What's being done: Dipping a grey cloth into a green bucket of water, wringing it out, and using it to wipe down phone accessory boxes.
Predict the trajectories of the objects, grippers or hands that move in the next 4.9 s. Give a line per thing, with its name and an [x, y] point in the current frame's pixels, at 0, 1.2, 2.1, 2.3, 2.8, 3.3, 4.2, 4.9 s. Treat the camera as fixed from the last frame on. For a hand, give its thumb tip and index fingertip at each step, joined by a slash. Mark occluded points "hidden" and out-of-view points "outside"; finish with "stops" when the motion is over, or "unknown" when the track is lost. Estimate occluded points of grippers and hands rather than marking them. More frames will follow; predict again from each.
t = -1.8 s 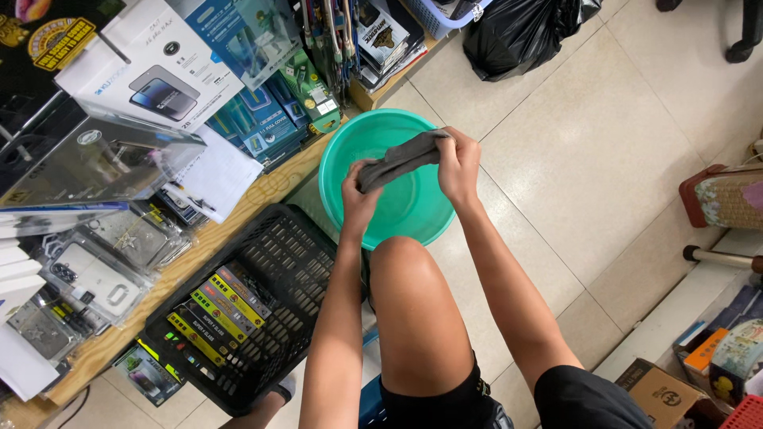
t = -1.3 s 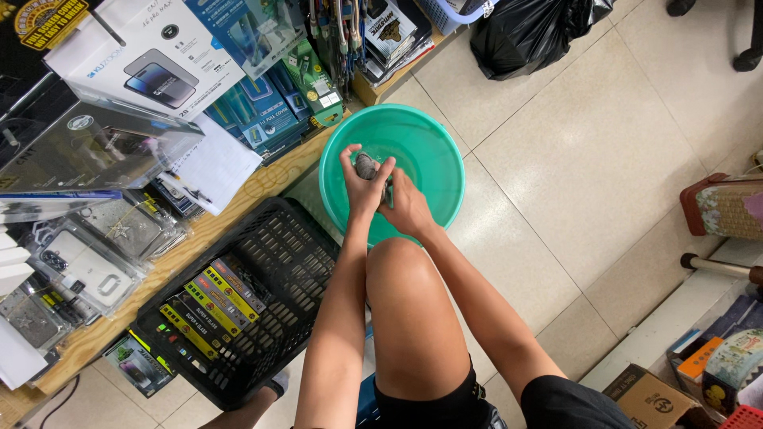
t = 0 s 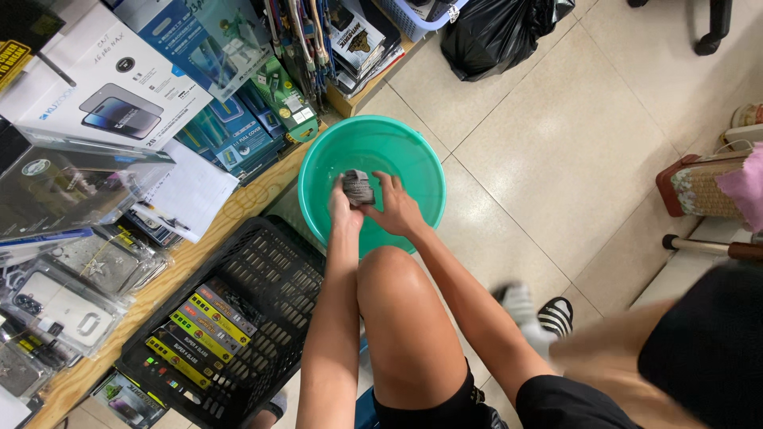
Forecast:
grey cloth: [358, 187] [370, 200] [376, 200] [377, 192] [372, 187] [371, 196] [383, 210] [378, 203]
left hand: [345, 169]/[349, 168] [335, 172]/[363, 187] [371, 195]/[368, 197] [368, 184]/[370, 186] [362, 199]/[365, 187] [366, 208]/[365, 182] [373, 192]/[371, 198] [381, 215]/[378, 217]
right hand: [364, 214]/[373, 173] [368, 209]/[375, 215] [366, 226]/[379, 218] [356, 212]/[379, 213] [375, 187]/[380, 189] [379, 201]/[378, 196] [375, 226]/[387, 219] [382, 201]/[389, 202]

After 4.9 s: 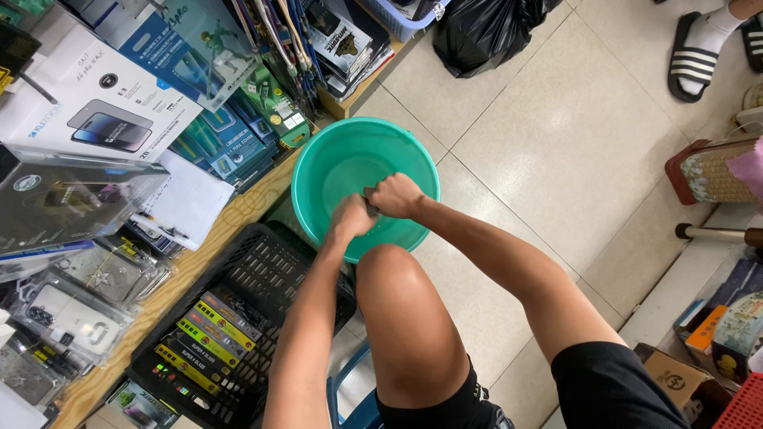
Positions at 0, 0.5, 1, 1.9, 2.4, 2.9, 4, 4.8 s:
grey cloth: [371, 204] [376, 204] [365, 193] [374, 204] [375, 196] [207, 428] outside outside
left hand: [375, 215]/[371, 217] [396, 220]/[384, 224] [376, 204]/[355, 185] [368, 250]/[363, 243] [302, 333]/[305, 324] outside/[201, 411] outside outside
right hand: [374, 202]/[381, 202] [366, 193]/[372, 196] [381, 201]/[372, 181] [368, 213]/[376, 207] [380, 194]/[377, 194] [193, 423]/[198, 418] outside [206, 397]/[221, 395]

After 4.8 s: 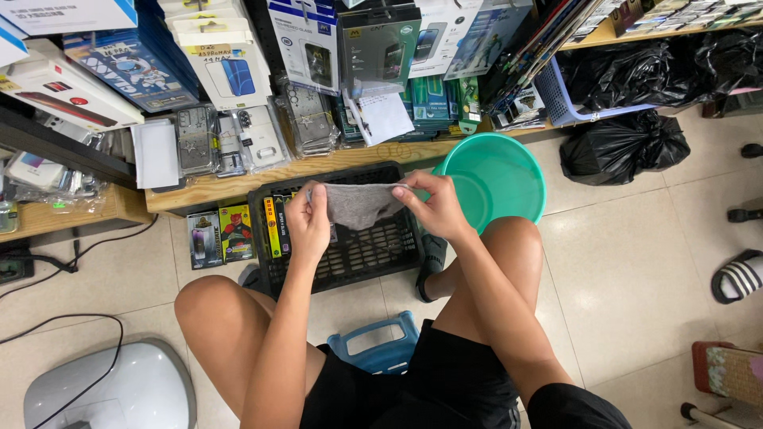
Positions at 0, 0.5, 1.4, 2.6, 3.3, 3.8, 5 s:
grey cloth: [360, 204] [356, 208] [344, 208] [324, 217] [360, 188] [359, 193] [349, 177]
left hand: [319, 189]/[328, 213] [308, 183]/[316, 214] [289, 174]/[300, 210] [268, 179]/[288, 179] [330, 195]/[356, 185] [328, 193]/[329, 190] [272, 182]/[280, 187]
right hand: [398, 192]/[403, 200] [393, 190]/[393, 195] [390, 218]/[402, 205] [347, 232]/[361, 169] [380, 202]/[397, 146] [418, 162]/[423, 137] [431, 162]/[431, 147]

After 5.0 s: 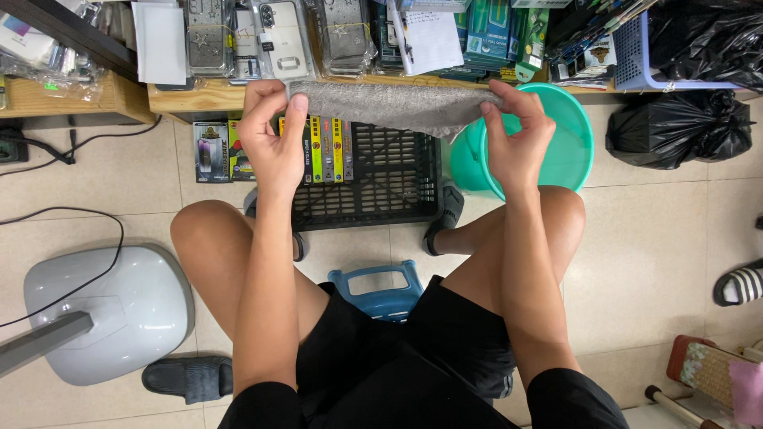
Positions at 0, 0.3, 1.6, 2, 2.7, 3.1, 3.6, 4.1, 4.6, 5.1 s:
grey cloth: [391, 107] [388, 121] [397, 125] [424, 119] [409, 109] [393, 132] [379, 109] [380, 128] [377, 122] [395, 116]
left hand: [300, 98]/[308, 106] [292, 98]/[304, 117] [301, 101]/[309, 97] [316, 112]/[312, 111] [327, 91]/[321, 77] [394, 147]/[398, 111] [382, 120]/[382, 108] [369, 115]/[366, 106] [343, 108]/[345, 96] [382, 119]/[385, 104]
right hand: [488, 106]/[494, 87] [497, 104]/[495, 101] [515, 96]/[504, 97] [553, 100]/[546, 95] [513, 72]/[501, 84] [407, 119]/[411, 113] [413, 124]/[390, 109] [403, 142]/[416, 128] [422, 125]/[424, 120] [426, 139]/[416, 132]

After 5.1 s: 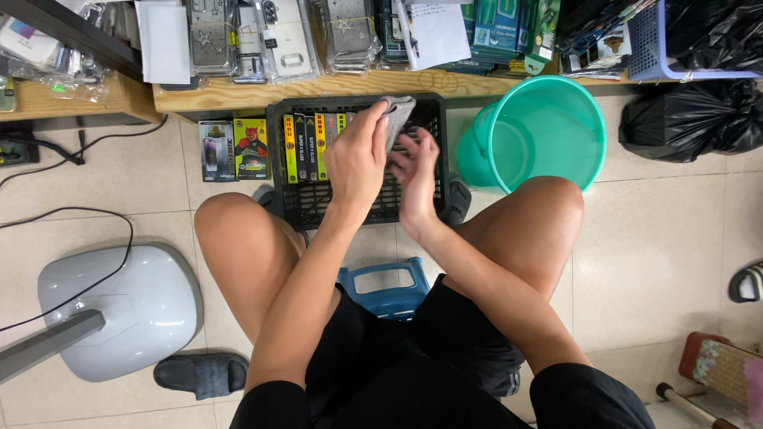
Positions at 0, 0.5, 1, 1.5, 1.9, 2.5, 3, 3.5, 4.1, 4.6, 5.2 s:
grey cloth: [397, 118] [423, 94] [510, 78] [540, 71] [515, 73] [508, 76] [358, 173] [430, 78] [405, 149] [437, 83] [443, 109]
grey-purple tempered glass box: [349, 141] [349, 141] [349, 141] [353, 132] [356, 124] [385, 97] [326, 108] [397, 168] [331, 90] [383, 102] [349, 77]
left hand: [383, 121]/[387, 106] [445, 170]/[442, 145] [419, 163]/[415, 140] [374, 172]/[357, 156] [366, 164]/[366, 144] [375, 113]/[347, 101] [277, 121]/[331, 91] [401, 163]/[405, 135] [343, 101]/[285, 64] [391, 124]/[360, 76] [322, 101]/[309, 71]
right hand: [430, 140]/[420, 132] [497, 131]/[436, 94] [558, 91]/[527, 66] [587, 83]/[560, 61] [561, 81]/[533, 63] [551, 89]/[524, 67] [348, 221]/[327, 174] [437, 103]/[453, 41] [409, 171]/[413, 142] [440, 108]/[444, 52] [446, 102]/[448, 84]

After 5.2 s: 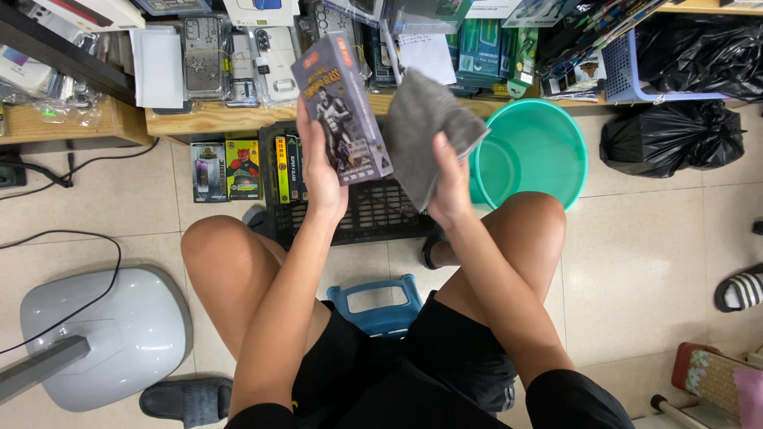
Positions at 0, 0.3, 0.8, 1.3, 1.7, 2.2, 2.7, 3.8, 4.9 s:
grey cloth: [430, 133] [407, 155] [372, 181] [453, 116] [400, 172] [422, 131] [416, 154] [396, 148] [552, 132]
grey-purple tempered glass box: [342, 110] [349, 111] [351, 151] [395, 195] [338, 144] [385, 195] [338, 141] [364, 160] [369, 148]
left hand: [314, 127]/[302, 98] [328, 114]/[304, 102] [332, 123]/[333, 101] [384, 157]/[397, 127] [306, 112]/[286, 91] [386, 163]/[372, 139] [295, 126]/[286, 135] [375, 151]/[382, 131] [374, 152]/[360, 127]
right hand: [433, 127]/[435, 109] [367, 166]/[376, 128] [372, 205]/[357, 160] [483, 121]/[452, 112] [418, 172]/[397, 163] [432, 146]/[413, 146] [420, 174]/[411, 144] [409, 206]/[383, 144] [571, 111]/[569, 131]

